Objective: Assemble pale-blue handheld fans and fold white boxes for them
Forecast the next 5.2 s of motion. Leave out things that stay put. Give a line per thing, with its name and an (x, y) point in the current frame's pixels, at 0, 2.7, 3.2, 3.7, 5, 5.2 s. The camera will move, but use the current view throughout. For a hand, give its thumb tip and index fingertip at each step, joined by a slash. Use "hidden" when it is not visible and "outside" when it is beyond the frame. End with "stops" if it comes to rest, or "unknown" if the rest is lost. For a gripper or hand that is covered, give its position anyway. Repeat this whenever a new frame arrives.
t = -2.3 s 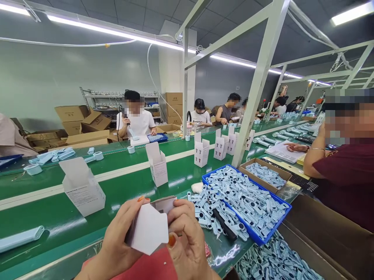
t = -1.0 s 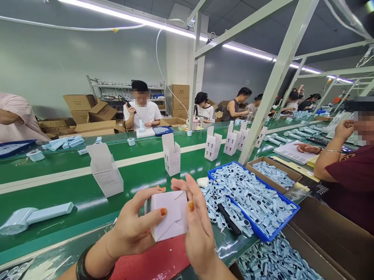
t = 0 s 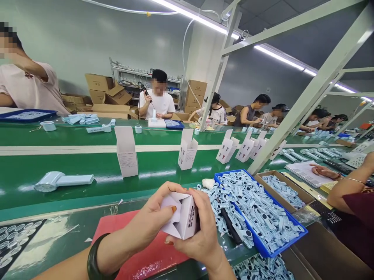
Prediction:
white folding box: (180, 215) (195, 154) stops
right hand: (165, 244)/(190, 191) (165, 241)/(161, 231) (160, 240)/(159, 235) (214, 219)/(214, 213) (189, 217)/(187, 221) (190, 218)/(188, 222)

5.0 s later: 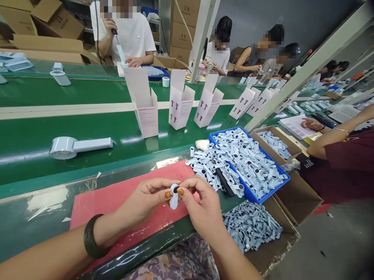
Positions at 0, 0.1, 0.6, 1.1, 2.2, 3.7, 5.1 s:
pale-blue handheld fan: (79, 145) (79, 145) (79, 145) hidden (150, 200) (165, 212) (164, 124)
pale-blue fan handle cover: (174, 196) (176, 197) (172, 187) (165, 191) (162, 195) (162, 207) hidden
left hand: (175, 192)/(179, 187) (178, 193)/(181, 188) (169, 190)/(170, 181) unknown
right hand: (181, 188)/(179, 193) (182, 189)/(180, 194) (174, 196)/(174, 185) (168, 197)/(167, 188) (167, 196)/(165, 196) (164, 213)/(159, 198) (170, 193)/(163, 186)

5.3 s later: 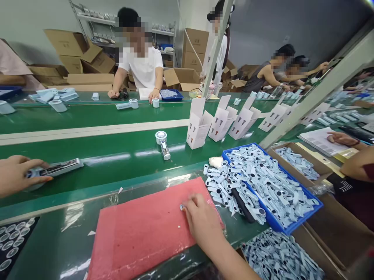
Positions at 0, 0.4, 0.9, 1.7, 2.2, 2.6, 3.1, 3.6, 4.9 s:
pale-blue handheld fan: (54, 169) (124, 185) (164, 219) (177, 235) (181, 240) (158, 153) (191, 138) stops
pale-blue handheld fan: outside outside outside outside outside (21, 185) (51, 175) (75, 167) (176, 230)
pale-blue fan handle cover: (183, 207) (187, 208) (173, 211) (178, 226) (179, 227) hidden hidden hidden hidden
pale-blue fan handle cover: hidden hidden hidden hidden hidden hidden (196, 172) (189, 206) (175, 228)
left hand: (57, 169)/(47, 167) (122, 185)/(125, 178) (176, 218)/(178, 208) (170, 231)/(177, 227) (171, 232)/(176, 225) (149, 149)/(154, 149) unknown
right hand: (188, 207)/(184, 207) (191, 211)/(188, 208) (181, 209)/(181, 212) (179, 232)/(174, 218) (179, 236)/(174, 217) (212, 182)/(211, 174) (196, 177)/(195, 176) (195, 204)/(193, 205) (179, 228)/(175, 210)

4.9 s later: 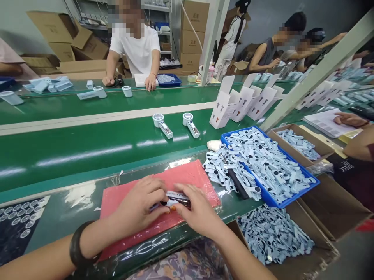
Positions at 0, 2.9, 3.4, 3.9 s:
pale-blue handheld fan: (168, 199) (160, 125) stops
pale-blue handheld fan: hidden hidden (168, 182) (175, 188)
pale-blue fan handle cover: hidden (205, 168) (176, 181) (178, 188)
right hand: (176, 204)/(172, 188) (208, 175)/(203, 169) (186, 180)/(183, 183) (181, 189)/(179, 184)

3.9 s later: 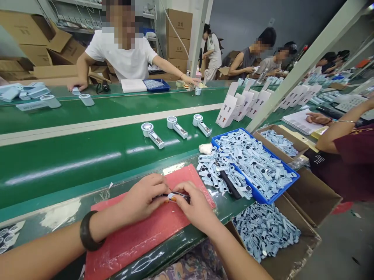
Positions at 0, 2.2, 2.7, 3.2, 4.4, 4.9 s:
pale-blue handheld fan: (169, 196) hidden (144, 132) stops

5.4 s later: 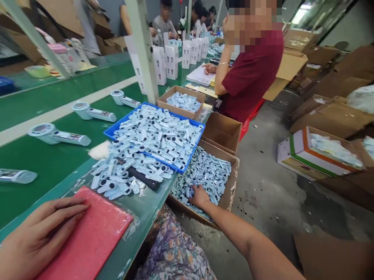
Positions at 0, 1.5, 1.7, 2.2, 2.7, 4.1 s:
handful of pale-blue handle covers: (191, 192) (72, 187) (78, 191) (92, 179) (78, 200) (76, 212)
right hand: (190, 194)/(193, 188) (83, 181)/(94, 172) (86, 181)/(93, 173) (97, 165)/(111, 150) (101, 173)/(83, 166) (79, 232)/(67, 230)

